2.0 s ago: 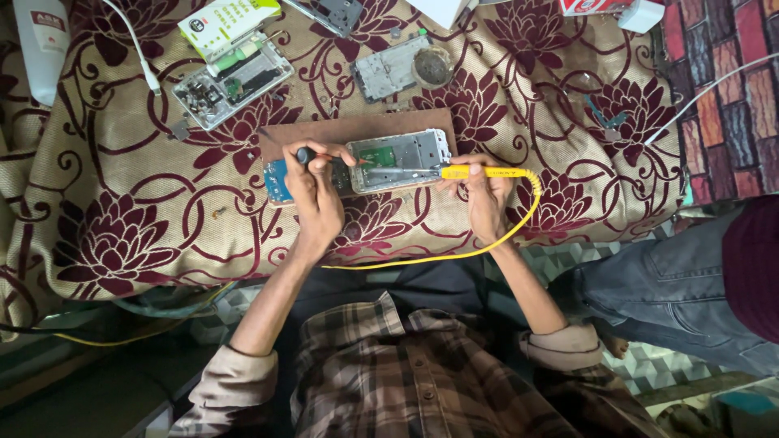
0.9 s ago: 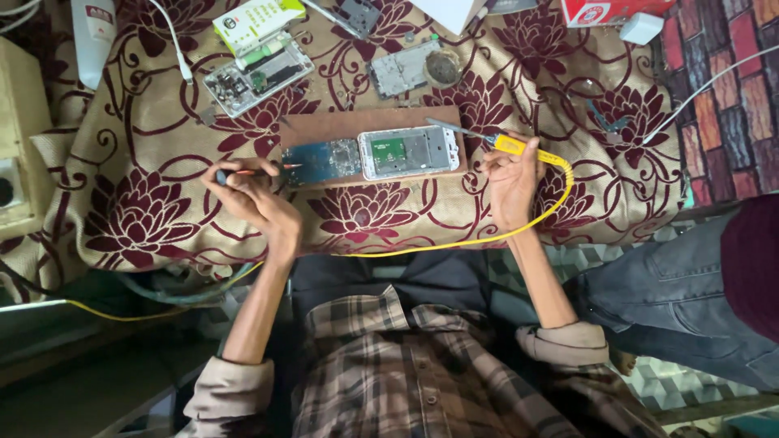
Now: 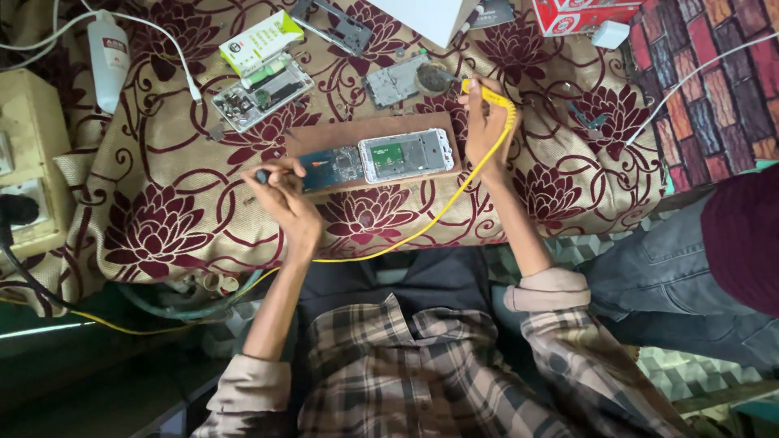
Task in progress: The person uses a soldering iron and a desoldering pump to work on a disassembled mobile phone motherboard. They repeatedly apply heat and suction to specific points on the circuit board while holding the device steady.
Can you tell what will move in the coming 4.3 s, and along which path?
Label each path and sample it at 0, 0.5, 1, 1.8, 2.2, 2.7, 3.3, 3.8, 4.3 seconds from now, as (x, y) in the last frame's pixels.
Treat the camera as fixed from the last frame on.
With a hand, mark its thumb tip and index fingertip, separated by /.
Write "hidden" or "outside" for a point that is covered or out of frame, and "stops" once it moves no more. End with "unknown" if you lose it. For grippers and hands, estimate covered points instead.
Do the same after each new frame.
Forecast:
yellow soldering iron: (470, 88) (466, 90) (479, 82) (464, 81) (492, 152) (428, 178) (425, 159) (424, 152) (413, 145)
black and orange precision screwdriver: (282, 172) (291, 153) (291, 159) (284, 158) (291, 160) (265, 181) (299, 179) (301, 178) (305, 178)
left hand: (269, 172)/(277, 170) (278, 147)/(286, 146) (279, 157)/(286, 157) (270, 157)/(278, 157) (270, 158)/(284, 154) (242, 182)/(257, 172) (288, 181)/(296, 175) (290, 178)/(300, 172) (295, 177)/(304, 173)
right hand: (475, 82)/(468, 78) (473, 83)/(463, 79) (486, 76)/(477, 85) (469, 81)/(464, 67) (517, 149)/(495, 144) (445, 173)/(431, 172) (441, 149)/(426, 155) (440, 137)/(424, 147) (420, 131)/(422, 147)

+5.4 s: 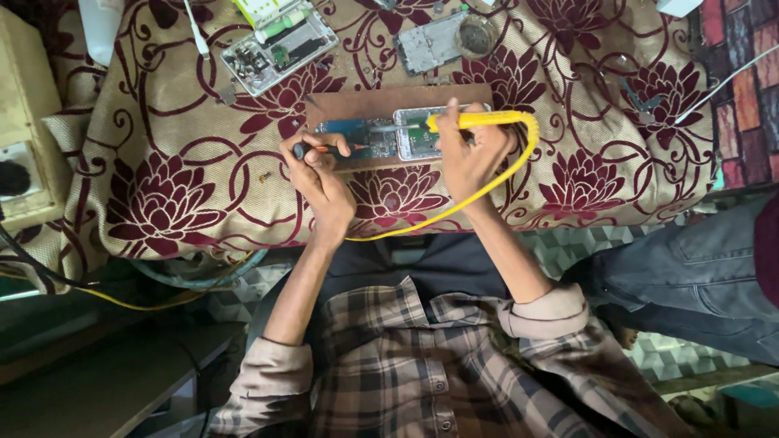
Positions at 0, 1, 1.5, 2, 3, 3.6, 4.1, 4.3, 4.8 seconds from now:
yellow soldering iron: (439, 123) (515, 149) (490, 160) (484, 166) (492, 150) (503, 143) (509, 68) (496, 69) (495, 59)
black and orange precision screwdriver: (320, 148) (366, 123) (359, 131) (353, 135) (341, 131) (345, 133) (347, 126) stops
left hand: (309, 148)/(318, 144) (358, 120)/(365, 122) (353, 128)/(359, 129) (352, 133)/(356, 134) (339, 130)/(347, 131) (342, 131)/(348, 135) (346, 122)/(349, 125) stops
right hand: (448, 104)/(445, 130) (540, 139)/(513, 141) (505, 156)/(491, 153) (500, 161)/(488, 160) (510, 154)/(493, 147) (521, 147)/(507, 134) (513, 72)/(510, 61) (501, 69)/(495, 62) (499, 60)/(491, 59)

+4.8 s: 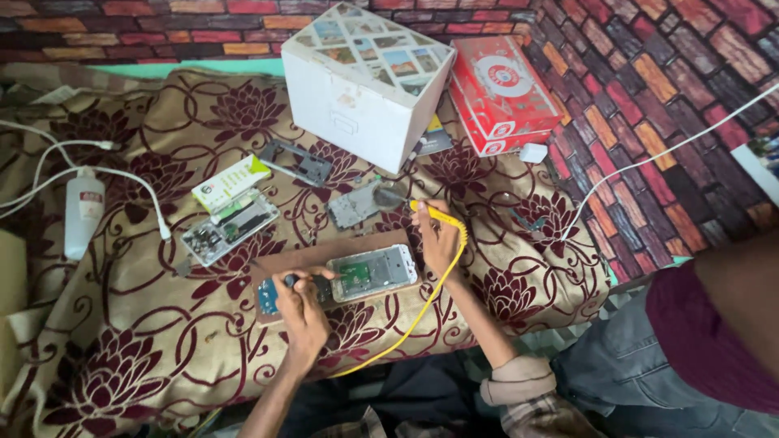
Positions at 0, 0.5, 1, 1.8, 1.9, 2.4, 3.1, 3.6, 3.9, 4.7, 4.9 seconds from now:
yellow soldering iron: (419, 207) (425, 210) (421, 209) (417, 206) (422, 205) (421, 209) (462, 236) (409, 283) (417, 297) (412, 308) (412, 310)
black and orange precision screwdriver: (303, 279) (304, 279) (304, 278) (309, 275) (310, 275) (309, 274) (308, 277) (238, 320) (263, 311) (265, 300) (266, 298)
left hand: (300, 276)/(306, 278) (300, 276)/(306, 279) (300, 276)/(306, 279) (306, 271)/(310, 273) (305, 271)/(310, 273) (305, 269)/(310, 270) (301, 276)/(305, 275) (225, 333)/(233, 315) (255, 319)/(261, 310) (259, 300)/(265, 299) (255, 298)/(261, 297)
right hand: (421, 208)/(416, 207) (428, 210)/(424, 214) (425, 208)/(419, 209) (421, 204)/(420, 208) (424, 203)/(420, 208) (421, 206)/(418, 209) (485, 230)/(463, 238) (427, 278)/(408, 288) (434, 294)/(416, 301) (430, 301)/(415, 300) (428, 300)/(412, 303)

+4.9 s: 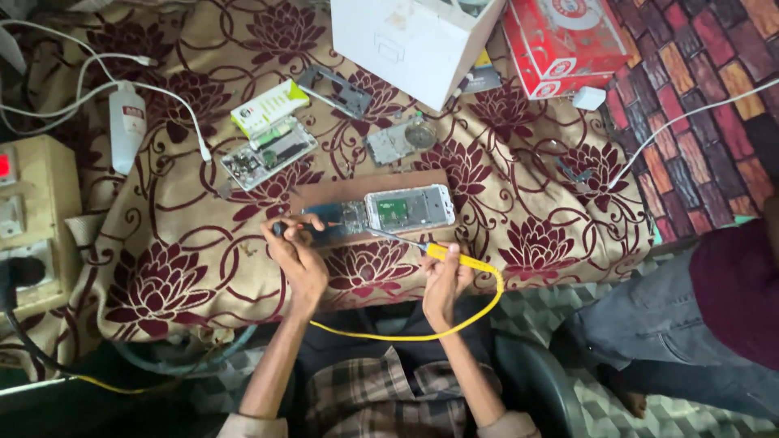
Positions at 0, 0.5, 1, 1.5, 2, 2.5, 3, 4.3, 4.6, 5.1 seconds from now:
yellow soldering iron: (438, 252) (435, 248) (413, 220) (424, 215) (414, 223) (428, 222) (430, 224) (470, 222) stops
black and orange precision screwdriver: (299, 226) (304, 227) (312, 229) (305, 232) (296, 234) (304, 233) (304, 232) (348, 198) (336, 201) (353, 215)
left hand: (290, 225)/(295, 225) (294, 225)/(299, 228) (303, 226)/(307, 230) (300, 232)/(301, 232) (291, 234)/(292, 232) (298, 232)/(301, 234) (297, 230)/(301, 233) (343, 196)/(347, 198) (331, 197)/(336, 201) (349, 210)/(354, 214)
right hand: (456, 244)/(439, 245) (449, 242)/(436, 246) (417, 209)/(425, 223) (432, 205)/(434, 211) (423, 212)/(421, 223) (436, 215)/(428, 224) (438, 218)/(429, 232) (492, 215)/(471, 215) (487, 219)/(469, 216) (493, 221)/(476, 219)

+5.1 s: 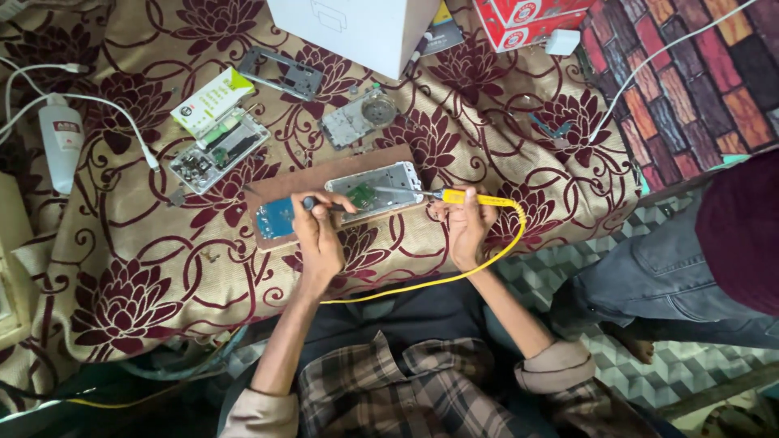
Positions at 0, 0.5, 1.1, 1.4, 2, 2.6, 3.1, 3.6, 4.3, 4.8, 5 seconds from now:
yellow soldering iron: (454, 196) (455, 194) (463, 188) (452, 193) (433, 202) (431, 214) (431, 214) (434, 209) (434, 205) (434, 211) (437, 211)
black and orange precision screwdriver: (324, 204) (310, 187) (334, 173) (302, 175) (305, 193) (312, 201) (319, 203) (318, 200) (311, 198) (318, 200) (320, 201)
left hand: (317, 200)/(326, 202) (305, 183)/(312, 184) (326, 164)/(333, 168) (297, 169)/(306, 170) (301, 189)/(308, 190) (306, 206)/(310, 197) (311, 209)/(318, 202) (313, 210)/(316, 198) (309, 203)/(299, 184) (314, 211)/(317, 199) (315, 214)/(319, 200)
right hand: (474, 190)/(457, 190) (474, 187)/(457, 184) (486, 177)/(463, 179) (470, 183)/(450, 182) (451, 195)/(437, 196) (447, 211)/(436, 208) (445, 211)/(436, 209) (449, 204)/(439, 201) (450, 200)/(439, 193) (450, 208)/(440, 203) (453, 208)/(444, 204)

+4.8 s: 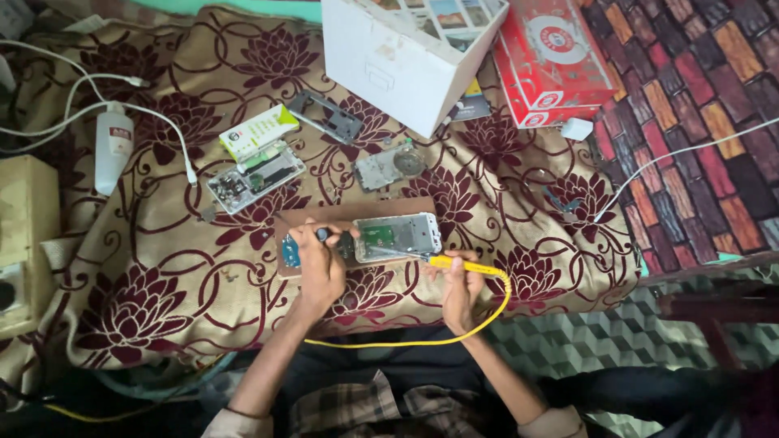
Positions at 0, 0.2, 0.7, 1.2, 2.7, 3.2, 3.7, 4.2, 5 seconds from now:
yellow soldering iron: (441, 262) (443, 262) (448, 266) (450, 270) (447, 270) (450, 259) (451, 257) (445, 260) (417, 259)
black and orange precision screwdriver: (335, 235) (336, 236) (340, 237) (340, 239) (325, 238) (327, 231) (335, 233) (268, 243) (289, 238)
left hand: (328, 244)/(335, 233) (329, 247)/(336, 234) (332, 247)/(338, 235) (333, 252)/(338, 237) (318, 247)/(324, 235) (324, 242)/(327, 226) (329, 249)/(333, 230) (262, 246)/(272, 237) (278, 238)/(287, 232)
right hand: (456, 261)/(447, 254) (459, 261)/(450, 256) (463, 264)/(454, 259) (465, 268)/(457, 262) (468, 269)/(456, 265) (476, 251)/(457, 252) (471, 248)/(461, 254) (463, 252)/(454, 259) (436, 256)/(424, 256)

